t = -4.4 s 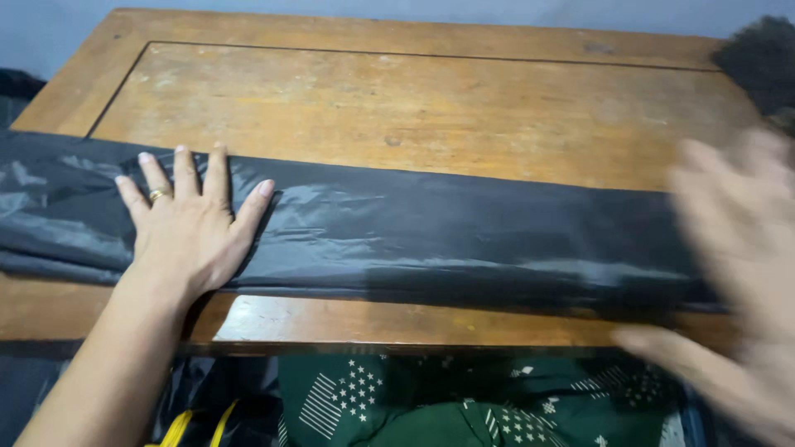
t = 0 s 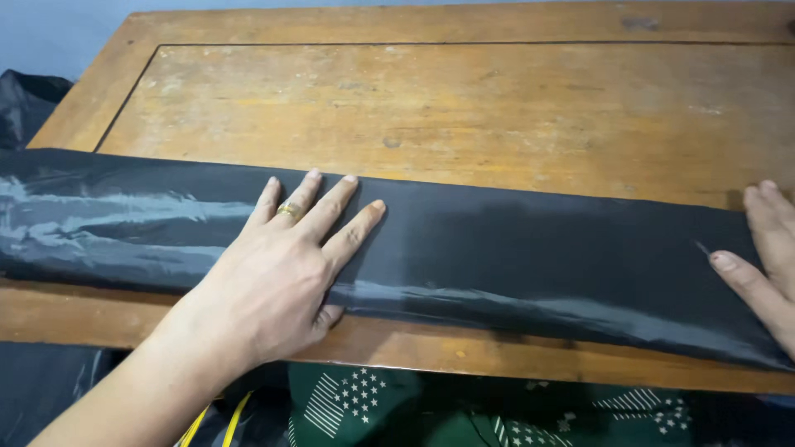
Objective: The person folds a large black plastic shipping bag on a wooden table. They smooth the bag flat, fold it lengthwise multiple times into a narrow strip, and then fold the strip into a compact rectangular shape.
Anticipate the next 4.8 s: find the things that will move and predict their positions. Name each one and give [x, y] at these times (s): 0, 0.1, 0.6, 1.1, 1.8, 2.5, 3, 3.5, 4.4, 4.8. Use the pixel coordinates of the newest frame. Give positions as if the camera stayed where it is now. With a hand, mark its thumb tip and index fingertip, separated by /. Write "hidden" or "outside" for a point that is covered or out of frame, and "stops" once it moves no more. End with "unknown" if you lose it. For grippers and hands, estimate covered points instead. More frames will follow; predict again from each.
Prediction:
black plastic bag with yellow stripe: [397, 252] [397, 253] [396, 246] [409, 244] [422, 239] [425, 232] [445, 225] [440, 258] [407, 260] [402, 264]
left hand: [335, 310]/[380, 205] [331, 313]/[378, 210] [327, 287]/[373, 213] [379, 286]/[400, 242] [390, 293]/[393, 287] [360, 303]/[356, 283] [350, 234]/[342, 234] [392, 221]/[359, 204] [403, 191]/[372, 214] [399, 188]/[378, 197]

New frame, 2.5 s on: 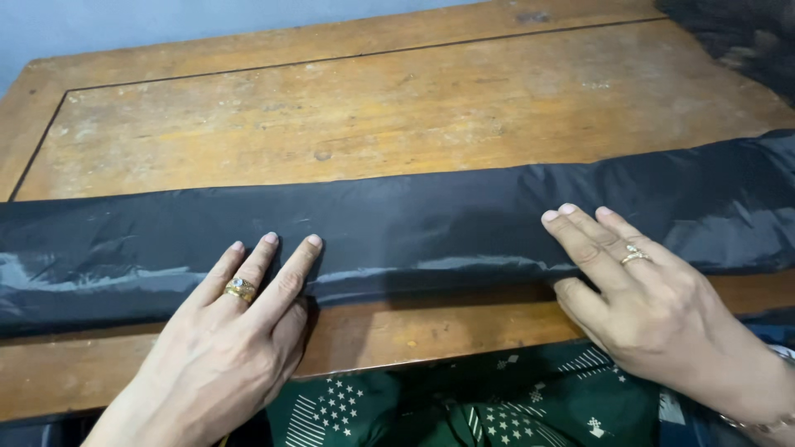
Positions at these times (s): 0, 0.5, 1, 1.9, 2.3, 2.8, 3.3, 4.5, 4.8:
black plastic bag with yellow stripe: [354, 242] [360, 233] [376, 264] [350, 272] [350, 276] [351, 270] stops
left hand: [302, 322]/[298, 303] [269, 258]/[265, 259] [319, 236]/[286, 226] [335, 205]/[310, 233] [332, 203]/[315, 215] [337, 204]/[316, 218] [336, 206]/[318, 218] [333, 204]/[316, 220] [332, 203]/[312, 221]
right hand: [566, 275]/[581, 291] [623, 214]/[636, 219] [588, 152]/[613, 166] [464, 163]/[488, 177] [574, 108]/[599, 135] [660, 42]/[679, 47] [379, 287]/[384, 188] [369, 306]/[375, 209] [538, 182]/[556, 124]

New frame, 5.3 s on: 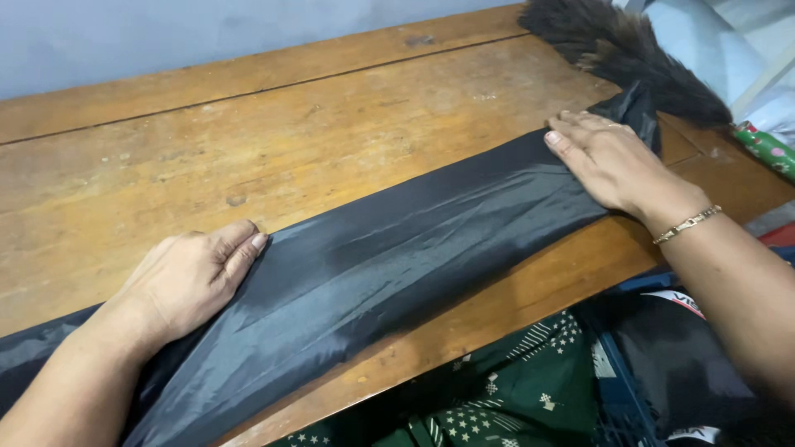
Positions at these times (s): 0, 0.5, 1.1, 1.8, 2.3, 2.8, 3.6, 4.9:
black plastic bag with yellow stripe: [296, 310] [286, 317] [286, 316] [285, 314] [284, 316] [290, 320] [278, 324] [294, 321]
left hand: [260, 241]/[243, 264] [251, 251]/[229, 275] [247, 254]/[225, 275] [242, 254]/[228, 276] [244, 258]/[229, 281] [255, 253]/[238, 275] outside outside
right hand: [551, 140]/[550, 120] [651, 169]/[659, 162] [678, 142]/[686, 136] [531, 149]/[536, 119] [606, 132]/[615, 115] [369, 316]/[330, 237] [352, 261]/[315, 209] [356, 265]/[319, 216]

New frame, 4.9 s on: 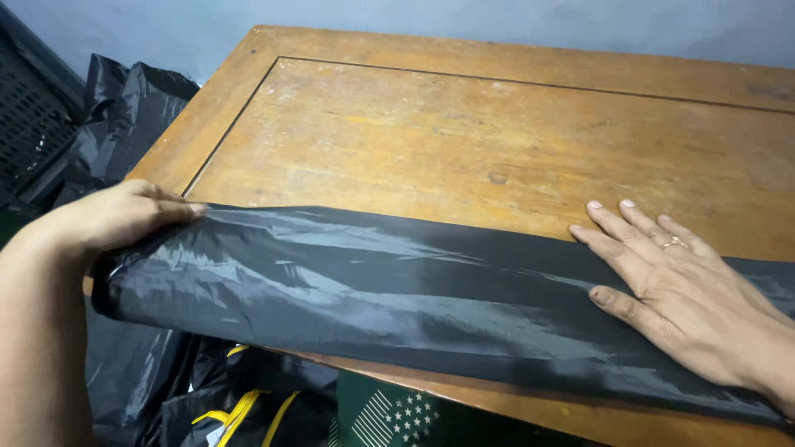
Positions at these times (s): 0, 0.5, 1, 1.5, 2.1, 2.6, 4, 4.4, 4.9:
black plastic bag with yellow stripe: [503, 308] [504, 306] [509, 306] [505, 302] [511, 298] [507, 304] [507, 299] [519, 301] [522, 296]
left hand: [205, 213]/[186, 247] [124, 150]/[45, 131] [477, 252]/[422, 205] [249, 189]/[229, 168] [508, 286]/[470, 192] [346, 235]/[321, 198] [330, 227]/[324, 191] [670, 289]/[661, 205] [672, 306]/[678, 237]
right hand: [594, 293]/[575, 227] [587, 295]/[573, 228] [587, 290]/[574, 226] [590, 287]/[575, 225] [583, 291]/[573, 223] [583, 290]/[573, 221] [581, 289]/[578, 220] [585, 289]/[577, 216] [713, 268]/[701, 207]

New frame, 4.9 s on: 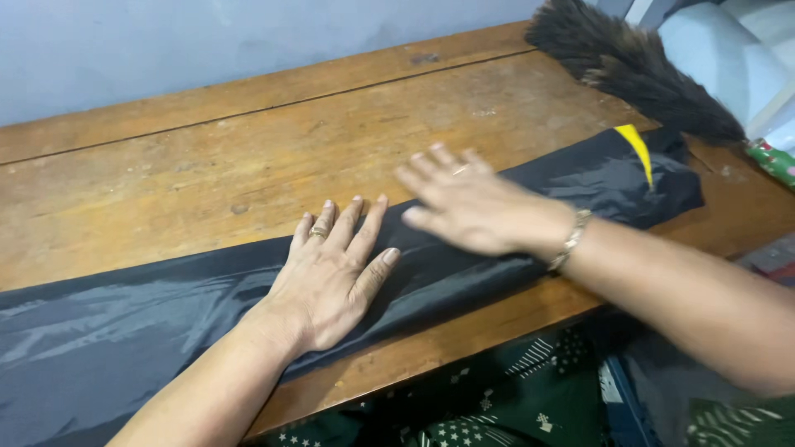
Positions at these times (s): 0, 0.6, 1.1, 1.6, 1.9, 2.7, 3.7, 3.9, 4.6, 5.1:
left hand: [393, 256]/[384, 199] [406, 269]/[389, 209] [398, 254]/[387, 204] [381, 241]/[375, 185] [385, 249]/[373, 183] [489, 204]/[450, 192] [507, 191]/[469, 197] [506, 191]/[473, 193] [505, 192]/[473, 195] [494, 204]/[476, 198]
right hand: [405, 215]/[395, 169] [687, 171]/[697, 147] [580, 286]/[549, 279] [547, 237]/[557, 260] [494, 225]/[518, 211] [523, 223]/[532, 199] [658, 147]/[675, 80] [636, 153]/[639, 153] [609, 169]/[679, 191] [495, 253]/[488, 189]

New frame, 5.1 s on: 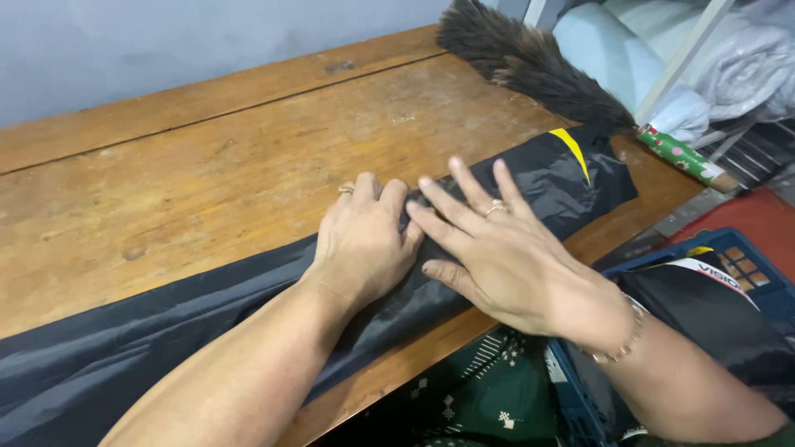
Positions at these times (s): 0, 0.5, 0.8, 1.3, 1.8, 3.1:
left hand: [420, 214]/[403, 209] [414, 200]/[392, 213] [419, 210]/[405, 197] [418, 209]/[408, 201] [417, 208]/[402, 191] [444, 239]/[406, 223]
right hand: [424, 267]/[410, 200] [516, 212]/[517, 163] [526, 188]/[531, 162] [530, 191]/[522, 151] [556, 181]/[588, 128] [604, 219]/[608, 200]

